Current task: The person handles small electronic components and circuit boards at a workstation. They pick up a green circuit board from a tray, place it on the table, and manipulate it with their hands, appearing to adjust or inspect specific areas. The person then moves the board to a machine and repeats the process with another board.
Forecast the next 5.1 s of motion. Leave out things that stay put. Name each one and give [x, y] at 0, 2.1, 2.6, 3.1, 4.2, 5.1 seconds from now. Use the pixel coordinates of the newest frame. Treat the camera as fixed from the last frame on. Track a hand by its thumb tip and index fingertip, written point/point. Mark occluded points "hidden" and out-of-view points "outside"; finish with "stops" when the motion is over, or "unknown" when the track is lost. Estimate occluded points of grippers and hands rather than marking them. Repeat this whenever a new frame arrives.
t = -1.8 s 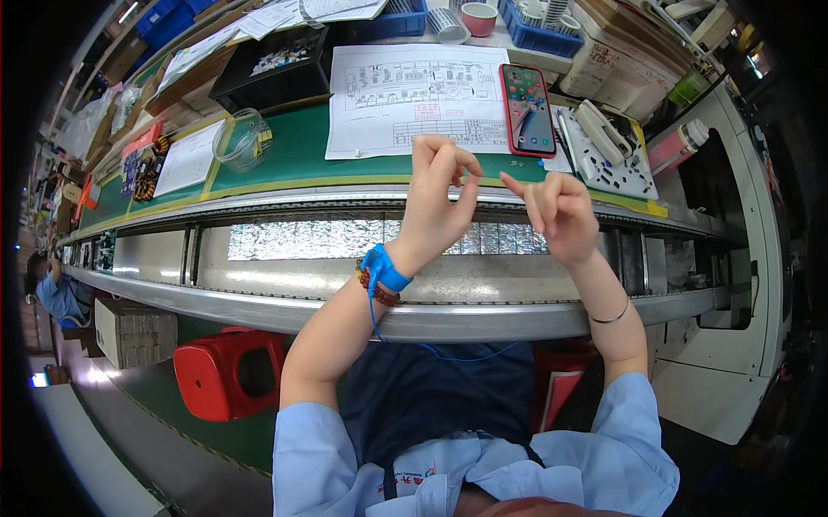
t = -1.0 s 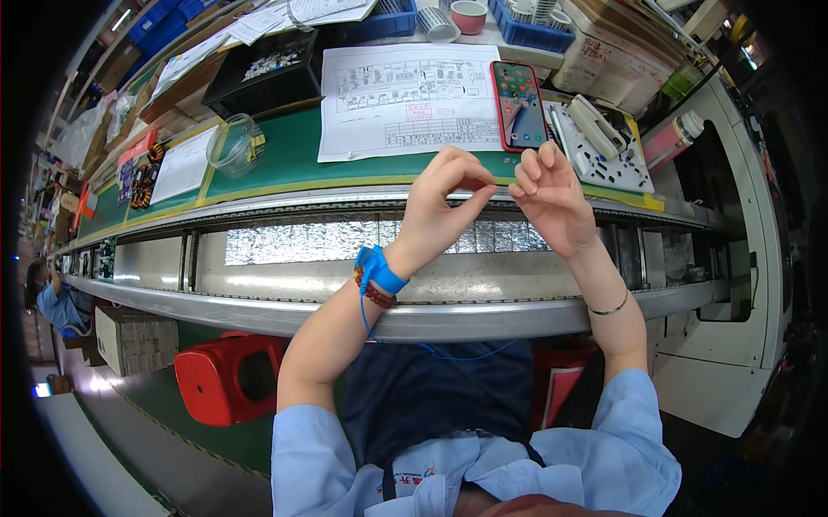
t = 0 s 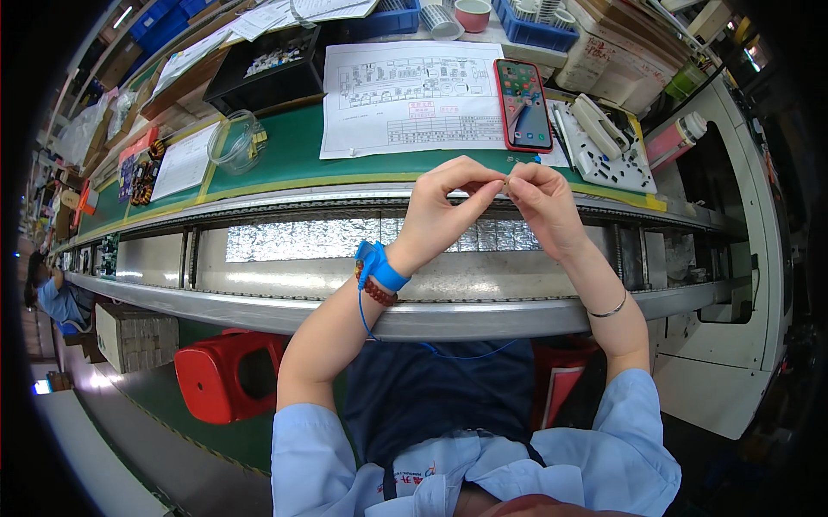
left hand: [495, 189]/[500, 180] [437, 140]/[433, 166] [440, 142]/[436, 169] [444, 143]/[442, 169] [453, 149]/[455, 177] [468, 164]/[464, 186]
right hand: [516, 185]/[511, 181] [499, 206]/[508, 190] [497, 209]/[504, 194] [503, 189]/[496, 183] [499, 188]/[492, 181] [498, 192]/[487, 185]

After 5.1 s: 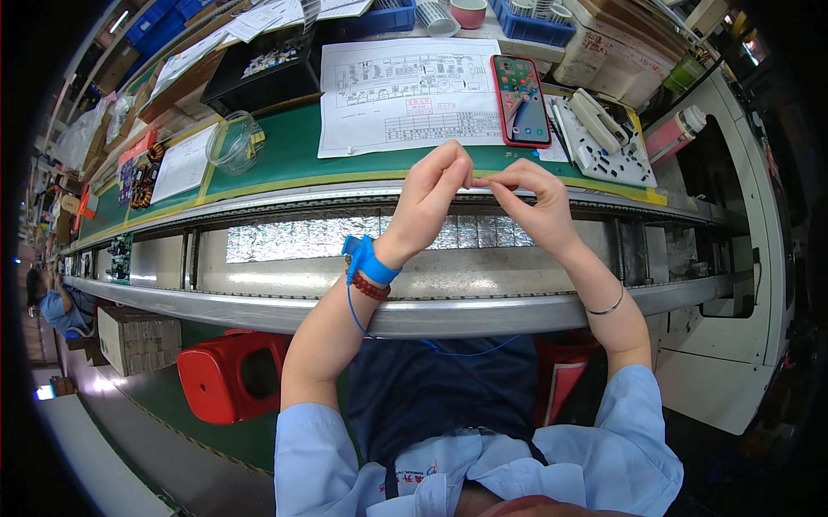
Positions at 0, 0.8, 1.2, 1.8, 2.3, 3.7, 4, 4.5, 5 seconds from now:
left hand: [465, 161]/[461, 182] [491, 184]/[489, 182] [436, 132]/[439, 165] unknown
right hand: [496, 188]/[485, 182] [493, 190]/[494, 192] [505, 176]/[495, 175] [511, 177]/[500, 195] [507, 178]/[500, 184] [491, 196]/[492, 187] [491, 202]/[492, 198] [491, 206]/[498, 204] [494, 207]/[501, 204]

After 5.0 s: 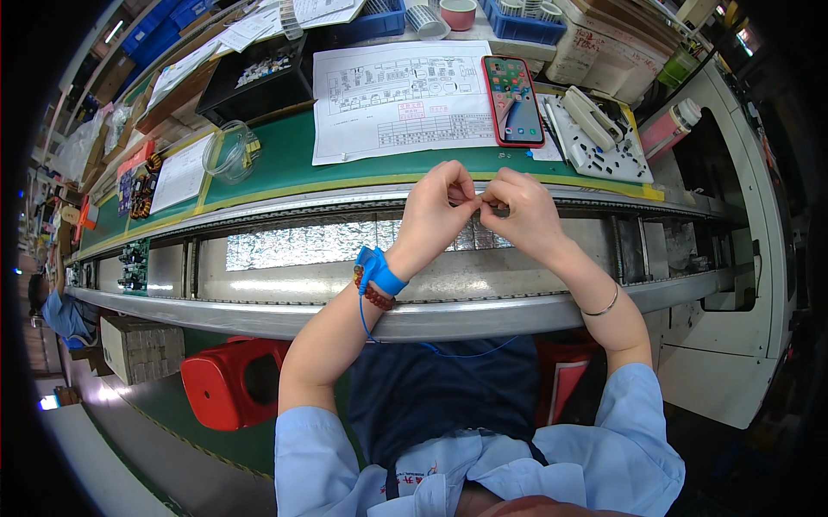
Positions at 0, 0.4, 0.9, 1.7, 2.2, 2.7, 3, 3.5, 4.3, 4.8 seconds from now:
left hand: [478, 203]/[465, 194] [478, 201]/[464, 197] [472, 188]/[451, 182] [466, 186]/[440, 182] [467, 187]/[441, 182] stops
right hand: [488, 209]/[495, 206] [489, 208]/[496, 205] [485, 195]/[485, 188] [486, 192]/[484, 183] [485, 193]/[483, 187] [488, 193]/[484, 186] stops

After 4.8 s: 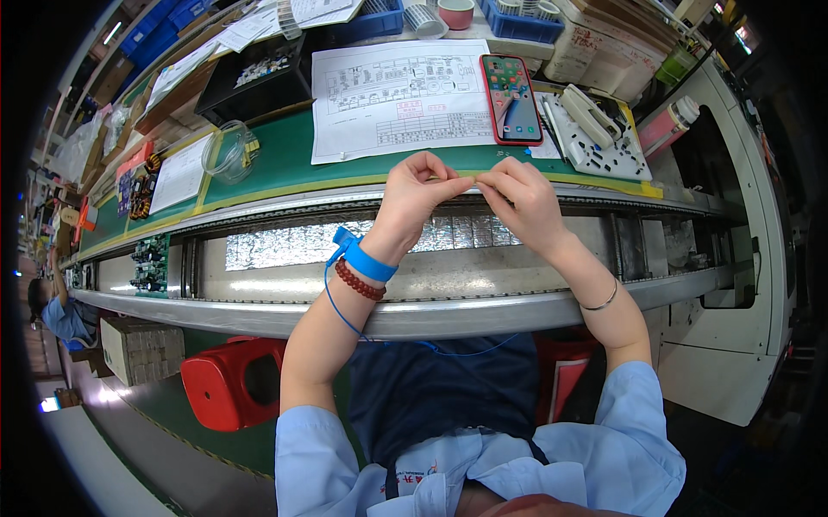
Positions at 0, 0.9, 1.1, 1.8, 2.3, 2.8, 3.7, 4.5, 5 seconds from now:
green circuit board with components: [150, 265] [150, 265] [150, 265] [150, 265] [150, 265] [150, 265] [150, 265] [168, 269] [188, 268]
left hand: [467, 182]/[443, 179] [468, 175]/[464, 166] [474, 177]/[478, 172] [479, 184]/[479, 177] [464, 177]/[457, 161] [477, 177]/[469, 167] [168, 297]/[163, 293] [175, 291]/[174, 282] [190, 297]/[189, 287]
right hand: [484, 189]/[486, 182] [488, 186]/[486, 177] [491, 182]/[487, 172] [493, 186]/[488, 181] [488, 186]/[486, 180] [492, 185]/[492, 183] [493, 169]/[501, 183] [492, 177]/[499, 188] [476, 193]/[483, 196]

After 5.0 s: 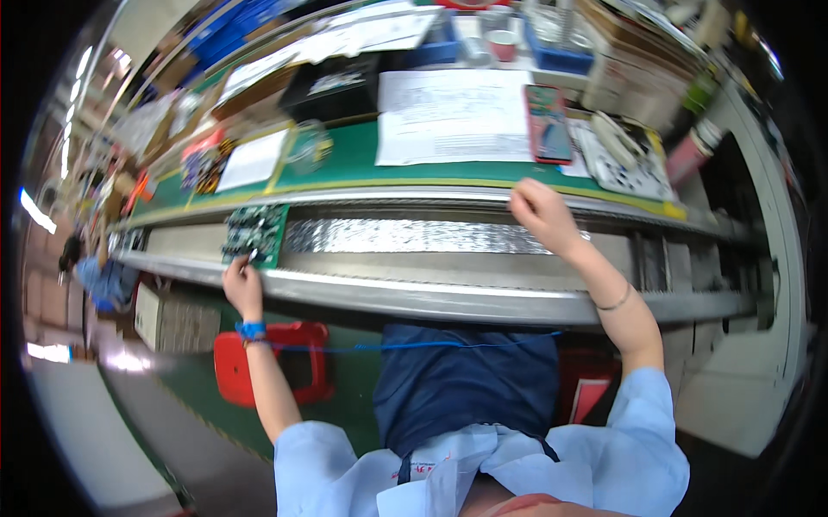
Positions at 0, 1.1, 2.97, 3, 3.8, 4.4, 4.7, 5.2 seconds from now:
green circuit board with components: [255, 235] [475, 241] [488, 248] stops
left hand: [246, 266]/[247, 257] [477, 297]/[482, 277] [514, 319]/[525, 304] [511, 321]/[523, 306] [525, 311]/[532, 287] [530, 315]/[540, 291] [525, 318]/[537, 296] [483, 318]/[492, 303]
right hand: [516, 202]/[522, 206] [611, 204]/[608, 200] [547, 228]/[545, 215] [547, 226]/[546, 213] [542, 242]/[539, 221] [548, 218]/[551, 201] [547, 216]/[553, 198] [558, 187]/[560, 177]

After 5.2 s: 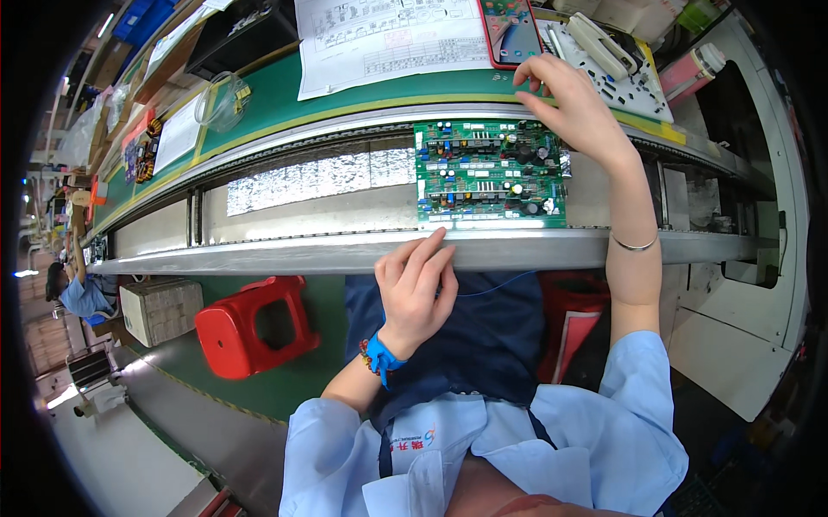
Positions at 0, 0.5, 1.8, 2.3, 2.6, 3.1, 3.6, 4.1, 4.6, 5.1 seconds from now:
left hand: [442, 266]/[450, 249] [442, 260]/[444, 235] [537, 340]/[536, 333] [531, 349]/[530, 344] [541, 346]/[543, 340] [544, 353]/[544, 346] [543, 358]/[545, 348] [539, 353]/[541, 347] [531, 356]/[528, 350] [524, 358]/[522, 353]
right hand: [523, 96]/[525, 85] [528, 85]/[526, 73] [596, 178]/[593, 176] [544, 170]/[539, 169] [536, 164]/[533, 165] [502, 231]/[472, 220] [511, 231]/[479, 217] [540, 222]/[508, 208] [547, 205]/[521, 196] [556, 191]/[547, 184]

